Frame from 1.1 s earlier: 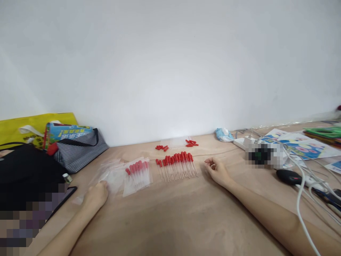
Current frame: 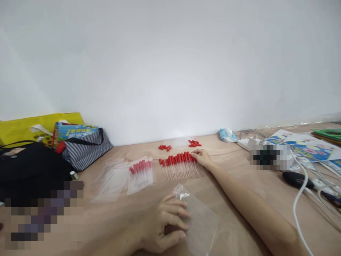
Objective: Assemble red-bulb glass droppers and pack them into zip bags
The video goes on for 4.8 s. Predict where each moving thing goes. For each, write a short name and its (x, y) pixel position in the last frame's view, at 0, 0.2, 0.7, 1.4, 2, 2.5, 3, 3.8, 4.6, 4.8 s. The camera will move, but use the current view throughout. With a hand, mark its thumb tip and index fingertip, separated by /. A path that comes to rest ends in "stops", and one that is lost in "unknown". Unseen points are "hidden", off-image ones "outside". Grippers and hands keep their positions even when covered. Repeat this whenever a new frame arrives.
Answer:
clear zip bag: (196, 220) (196, 220) (185, 224) (188, 203) (189, 200) (188, 200) (186, 198) (190, 199) (194, 199) (194, 198)
red-bulb glass dropper: (197, 164) (198, 163) (210, 168) (210, 181) (195, 189) (190, 198) (189, 200) (189, 201) (195, 201) (195, 201)
left hand: (185, 233)/(193, 228) (189, 231)/(187, 201) (182, 216)/(182, 195) (184, 223)/(187, 199) (183, 213)/(186, 194) (184, 214)/(189, 196) (186, 211)/(191, 193) (179, 215)/(186, 199) (176, 216)/(183, 202) (177, 216)/(184, 202)
right hand: (191, 153)/(192, 155) (197, 149)/(199, 153) (211, 155)/(212, 158) (216, 163)/(214, 165) (204, 178)/(206, 179) (200, 195)/(200, 193) (198, 189)/(199, 190) (201, 205)/(200, 198) (194, 159)/(199, 161) (200, 154)/(202, 158)

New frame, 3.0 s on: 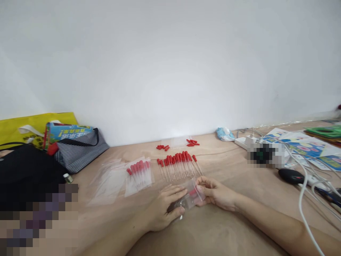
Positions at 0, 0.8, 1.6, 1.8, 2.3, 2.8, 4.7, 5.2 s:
clear zip bag: (185, 198) (189, 199) (193, 198) (193, 198) (193, 199) (193, 197) stops
red-bulb glass dropper: (197, 164) (197, 164) (197, 164) (201, 160) (215, 172) (204, 181) (194, 196) (194, 196)
red-bulb glass dropper: hidden hidden hidden hidden (194, 165) (194, 165) (196, 163) (217, 170)
left hand: (185, 211)/(190, 193) (178, 215)/(185, 199) (175, 217)/(182, 202) (176, 216)/(183, 202) (176, 210)/(184, 202) (177, 213)/(183, 196) (175, 217)/(179, 207) (174, 216)/(180, 201)
right hand: (197, 188)/(198, 189) (200, 205)/(199, 197) (193, 159)/(198, 160) (199, 153)/(201, 157) (215, 162)/(215, 158) (206, 177)/(211, 176) (195, 161)/(193, 156) (214, 164)/(221, 154)

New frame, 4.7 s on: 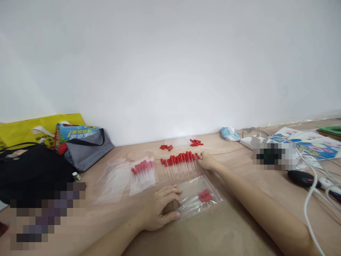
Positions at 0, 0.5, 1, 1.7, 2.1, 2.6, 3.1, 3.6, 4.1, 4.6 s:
red-bulb glass dropper: (200, 163) (222, 171) (203, 182) (195, 191) (195, 191) (195, 191) (195, 191) (195, 191) hidden hidden
red-bulb glass dropper: hidden hidden hidden (196, 164) (196, 164) (199, 164) (223, 173) (214, 174) (198, 189) (197, 189)
left hand: (179, 216)/(183, 207) (178, 215)/(183, 200) (176, 215)/(181, 191) (178, 211)/(185, 195) (178, 211)/(186, 197) (178, 211)/(186, 197) (177, 210)/(186, 196) (178, 210)/(186, 196) (177, 210)/(183, 190) (179, 211)/(186, 195)
right hand: (199, 160)/(196, 156) (218, 164)/(225, 154) (211, 174)/(209, 172) (208, 169)/(207, 167) (194, 154)/(193, 158) (198, 153)/(199, 154) (225, 157)/(222, 158) (221, 162)/(221, 164) (204, 181)/(207, 182) (200, 156)/(199, 159)

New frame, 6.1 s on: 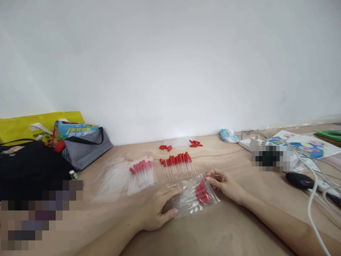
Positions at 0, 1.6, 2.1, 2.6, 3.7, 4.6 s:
clear zip bag: (195, 196) (151, 180) (139, 184) stops
red-bulb glass dropper: hidden hidden hidden (192, 165) hidden (211, 181)
left hand: (176, 213)/(183, 191) (156, 173)/(152, 168) (124, 173)/(117, 176) unknown
right hand: (207, 179)/(208, 179) (196, 186)/(195, 186) (196, 187)/(195, 187) (197, 180)/(197, 182) unknown

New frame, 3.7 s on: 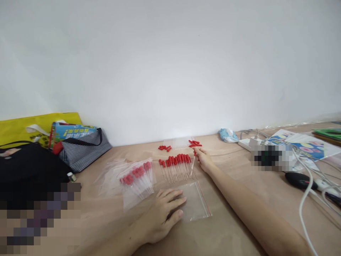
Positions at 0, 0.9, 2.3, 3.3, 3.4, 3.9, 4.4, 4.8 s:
clear zip bag: (191, 202) (189, 202) (187, 198) (190, 194) stops
red-bulb glass dropper: hidden (210, 182) (193, 201) (195, 199) (195, 201) stops
red-bulb glass dropper: hidden hidden hidden hidden hidden (192, 164) (205, 163) (219, 177)
left hand: (182, 213)/(189, 201) (179, 217)/(190, 201) (184, 211)/(190, 191) (180, 213)/(186, 203) (181, 212)/(185, 205) (179, 209)/(176, 212) (180, 210)/(187, 203) (181, 210)/(188, 204)

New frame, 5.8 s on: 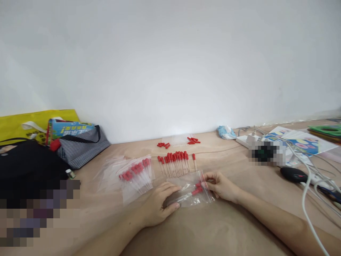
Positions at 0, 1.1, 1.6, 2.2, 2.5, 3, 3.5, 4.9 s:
red-bulb glass dropper: (194, 162) (195, 162) (213, 171) (215, 169) (201, 180) (193, 193) (192, 191) hidden
red-bulb glass dropper: hidden hidden hidden hidden (188, 161) (188, 161) (188, 161) (197, 178)
right hand: (199, 184)/(201, 186) (191, 157)/(196, 157) (214, 157)/(215, 155) (217, 160)/(219, 158) (207, 170)/(211, 169) (199, 182)/(208, 190) (189, 152)/(189, 152) (206, 169)/(208, 171)

